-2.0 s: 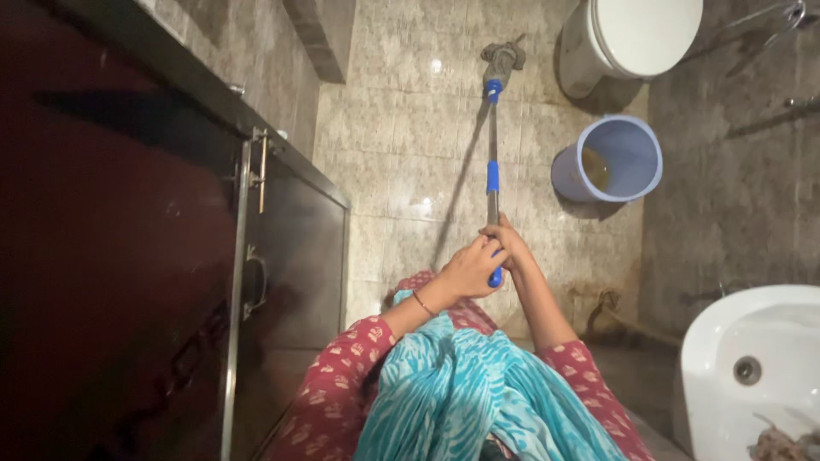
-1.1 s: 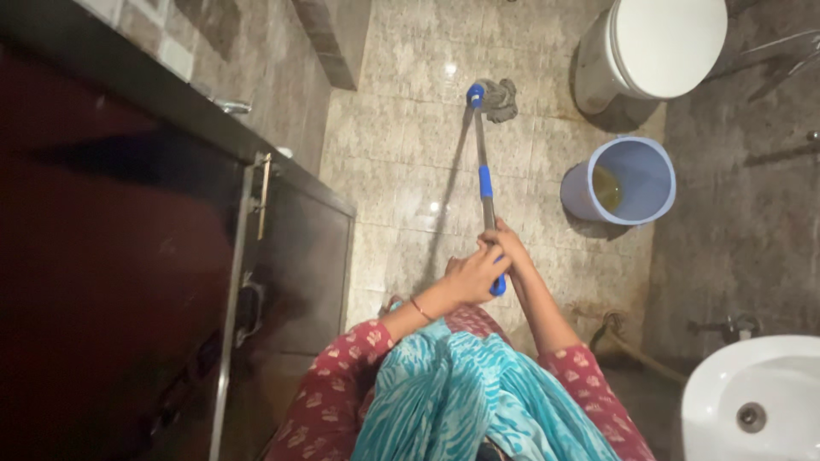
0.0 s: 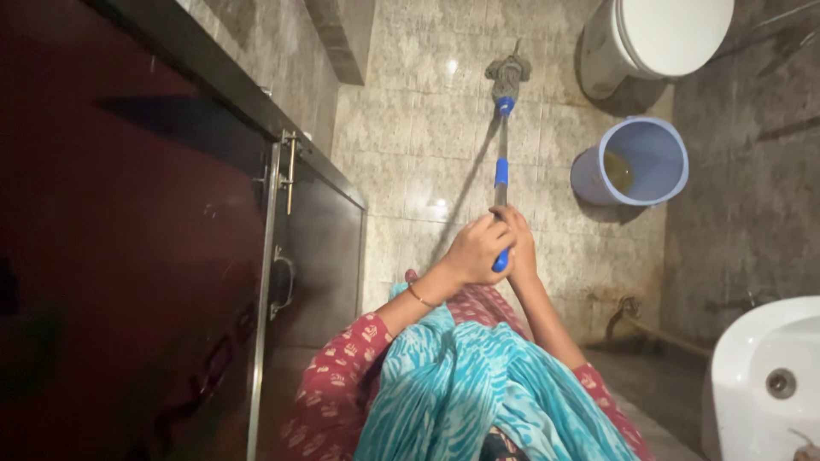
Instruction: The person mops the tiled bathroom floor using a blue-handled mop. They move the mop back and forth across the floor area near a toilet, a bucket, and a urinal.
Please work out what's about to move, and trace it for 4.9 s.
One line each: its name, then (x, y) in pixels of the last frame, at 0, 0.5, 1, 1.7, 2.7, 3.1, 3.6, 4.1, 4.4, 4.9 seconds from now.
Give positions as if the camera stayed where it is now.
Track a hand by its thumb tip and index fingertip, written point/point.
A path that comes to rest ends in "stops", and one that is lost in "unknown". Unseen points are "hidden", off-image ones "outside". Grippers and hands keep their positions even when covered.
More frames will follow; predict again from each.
blue-handled string mop: (502, 163) (499, 165) (505, 108) (520, 124) (541, 212) (542, 191) (549, 169) (510, 186) (487, 192) (493, 184)
left hand: (512, 255)/(509, 244) (508, 248)/(507, 233) (514, 180)/(514, 166) (514, 194)/(516, 181) (537, 294)/(537, 281) (536, 271)/(536, 257) (539, 240)/(539, 225) (499, 257)/(499, 247) (478, 262)/(477, 254) (493, 257)/(491, 249)
right hand: (497, 231)/(494, 210) (488, 229)/(487, 208) (497, 164)/(497, 151) (504, 174)/(505, 165) (520, 268)/(520, 253) (521, 248)/(522, 230) (521, 220)/(522, 207) (483, 238)/(483, 230) (463, 247)/(462, 239) (475, 241)/(473, 233)

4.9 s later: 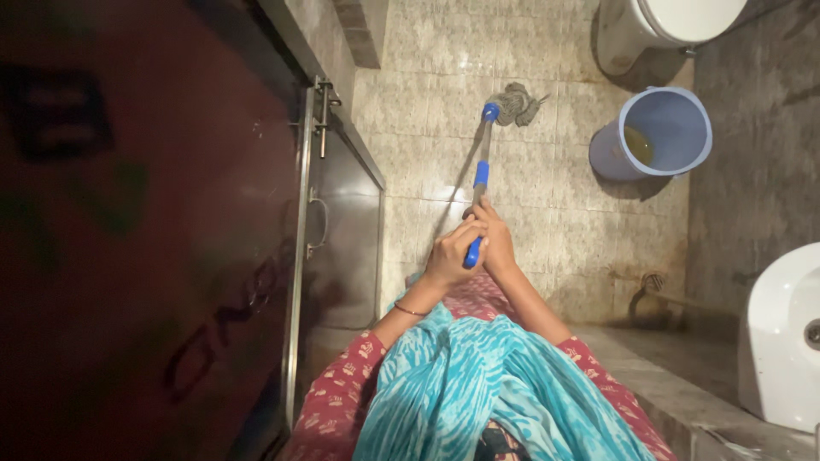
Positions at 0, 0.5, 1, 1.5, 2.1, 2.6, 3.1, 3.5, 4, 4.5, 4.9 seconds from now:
blue-handled string mop: (483, 166) (499, 145) (512, 138) (523, 165) (518, 165) (514, 111) (505, 116) (527, 145) (522, 168) (525, 103) (524, 130)
left hand: (485, 240)/(484, 232) (508, 222)/(507, 216) (515, 210)/(515, 201) (527, 271)/(523, 243) (519, 252)/(520, 260) (527, 183)/(528, 196) (505, 197)/(483, 184) (521, 254)/(517, 217) (551, 267)/(541, 263) (553, 191)/(540, 186) (550, 216)/(539, 214)
right hand: (469, 225)/(467, 216) (489, 207)/(486, 204) (518, 179)/(517, 164) (507, 211)/(508, 208) (506, 228)/(518, 210) (502, 165)/(514, 149) (499, 200)/(496, 173) (513, 214)/(514, 197) (522, 241)/(517, 228) (522, 170)/(520, 163) (522, 197)/(519, 190)

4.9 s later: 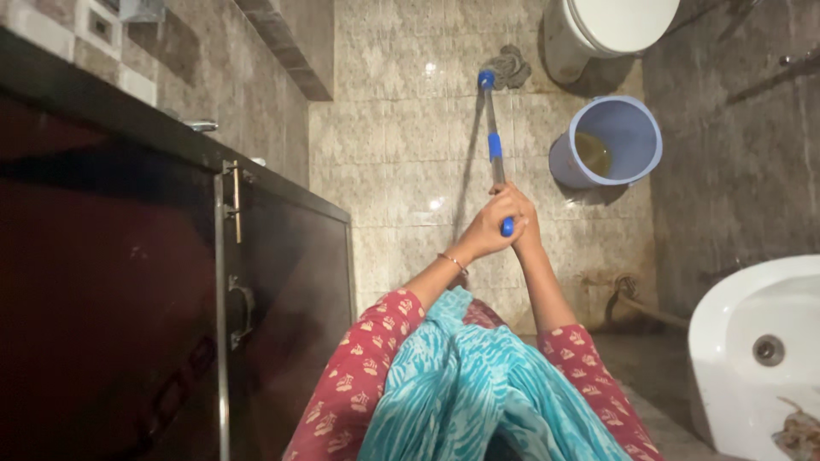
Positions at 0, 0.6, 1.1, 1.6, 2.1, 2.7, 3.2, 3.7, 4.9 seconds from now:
blue-handled string mop: (493, 138) (516, 202) (507, 187) (500, 140) (498, 151) (498, 180) (498, 145) (489, 132) (478, 161)
left hand: (525, 221)/(514, 220) (550, 305)/(540, 290) (535, 280)/(523, 278) (515, 218)/(511, 215) (499, 222)/(497, 220) (510, 262)/(502, 262) (508, 227)/(505, 225) (482, 192)/(480, 195) (493, 245)/(490, 243)
right hand: (498, 204)/(495, 197) (502, 273)/(505, 265) (505, 257)/(501, 248) (494, 203)/(492, 194) (481, 213)/(480, 200) (486, 247)/(482, 234) (488, 212)/(487, 203) (470, 187)/(470, 172) (467, 208)/(472, 198)

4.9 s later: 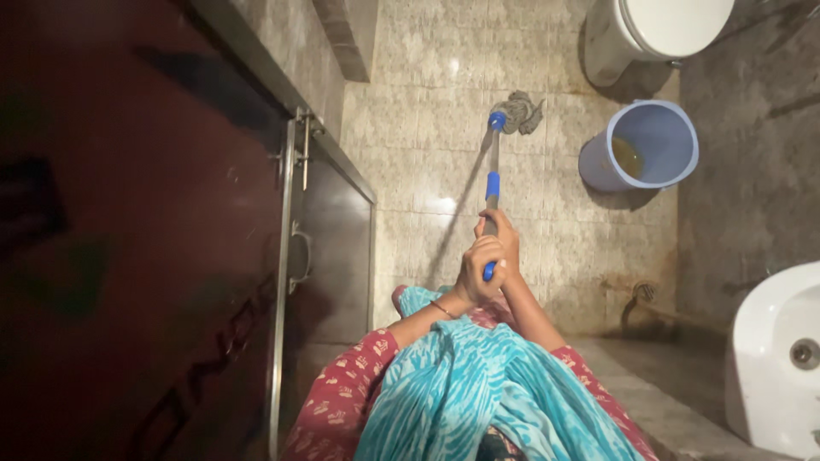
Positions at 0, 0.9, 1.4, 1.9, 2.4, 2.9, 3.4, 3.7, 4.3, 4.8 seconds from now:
blue-handled string mop: (493, 178) (473, 152) (425, 185) (430, 178) (428, 131) (436, 96) (470, 156) (477, 183) (477, 180) (474, 146)
left hand: (503, 264)/(500, 261) (457, 219)/(461, 230) (418, 258)/(427, 264) (447, 251)/(448, 249) (454, 199)/(453, 203) (454, 155)/(455, 156) (478, 232)/(479, 228) (500, 271)/(493, 271) (507, 271)/(499, 270) (494, 220)/(486, 219)
right hand: (479, 223)/(484, 214) (455, 208)/(456, 194) (415, 240)/(414, 229) (430, 227)/(429, 215) (430, 176)/(431, 169) (437, 142)/(436, 133) (464, 208)/(463, 198) (467, 234)/(475, 223) (478, 235)/(476, 221) (471, 195)/(470, 185)

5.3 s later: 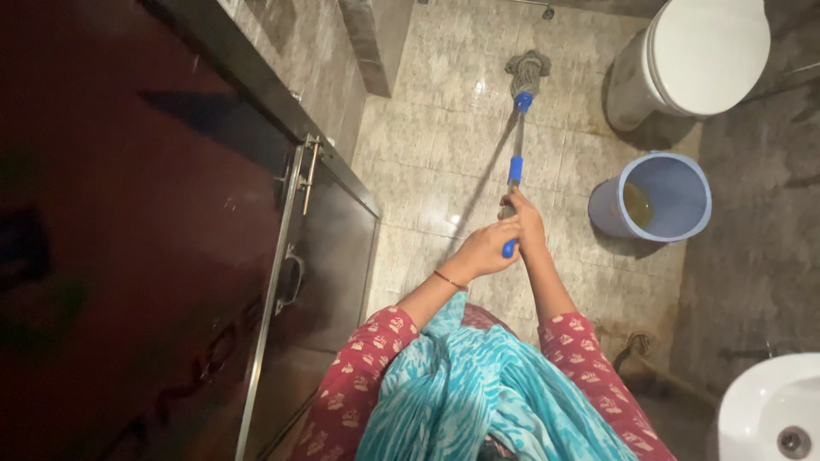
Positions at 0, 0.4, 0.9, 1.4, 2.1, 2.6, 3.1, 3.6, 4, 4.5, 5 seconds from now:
blue-handled string mop: (516, 160) (517, 199) (521, 217) (516, 188) (516, 183) (516, 203) (515, 215) (525, 176) (528, 168) (519, 198) (510, 223)
left hand: (516, 251)/(521, 233) (514, 293)/(516, 281) (524, 312)/(522, 305) (512, 266)/(513, 260) (510, 266)/(512, 258) (520, 292)/(518, 287) (525, 291)/(526, 286) (529, 258)/(529, 253) (528, 246)/(525, 240) (522, 276)/(519, 273) (521, 300)/(510, 299)
right hand: (507, 209)/(503, 205) (491, 250)/(503, 240) (506, 270)/(506, 255) (498, 238)/(501, 223) (496, 238)/(501, 224) (495, 257)/(504, 239) (501, 259)/(503, 244) (510, 227)/(511, 214) (510, 216)/(515, 201) (502, 244)/(504, 233) (492, 270)/(496, 260)

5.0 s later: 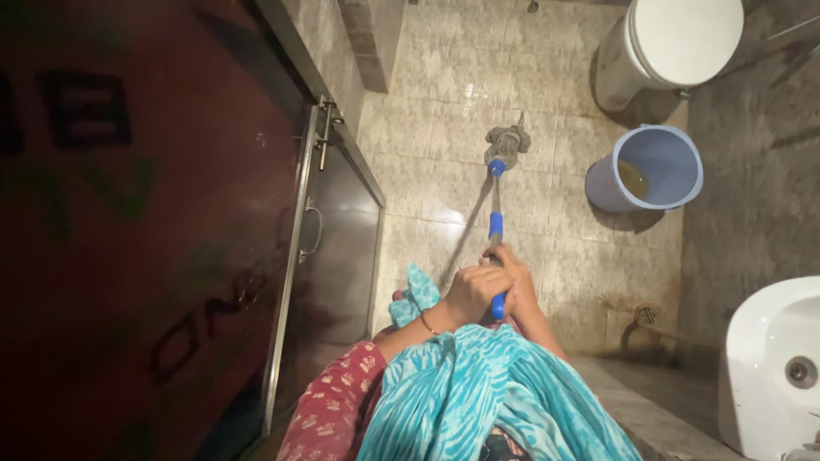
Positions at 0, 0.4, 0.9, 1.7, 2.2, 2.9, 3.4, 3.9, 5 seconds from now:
blue-handled string mop: (496, 216) (500, 194) (511, 158) (489, 200) (487, 185) (481, 136) (483, 175) (484, 215) (490, 167)
left hand: (512, 290)/(502, 291) (512, 266)/(508, 264) (521, 231)/(519, 223) (503, 274)/(495, 270) (505, 260)/(499, 256) (495, 196)/(491, 189) (489, 244)/(487, 239) (502, 291)/(497, 283) (501, 244)/(499, 232)
right hand: (484, 264)/(487, 254) (490, 246)/(491, 236) (496, 207)/(502, 197) (483, 248)/(477, 241) (479, 239)/(479, 234) (474, 185)/(476, 179) (472, 229)/(472, 218) (477, 284)/(474, 264) (485, 228)/(482, 216)

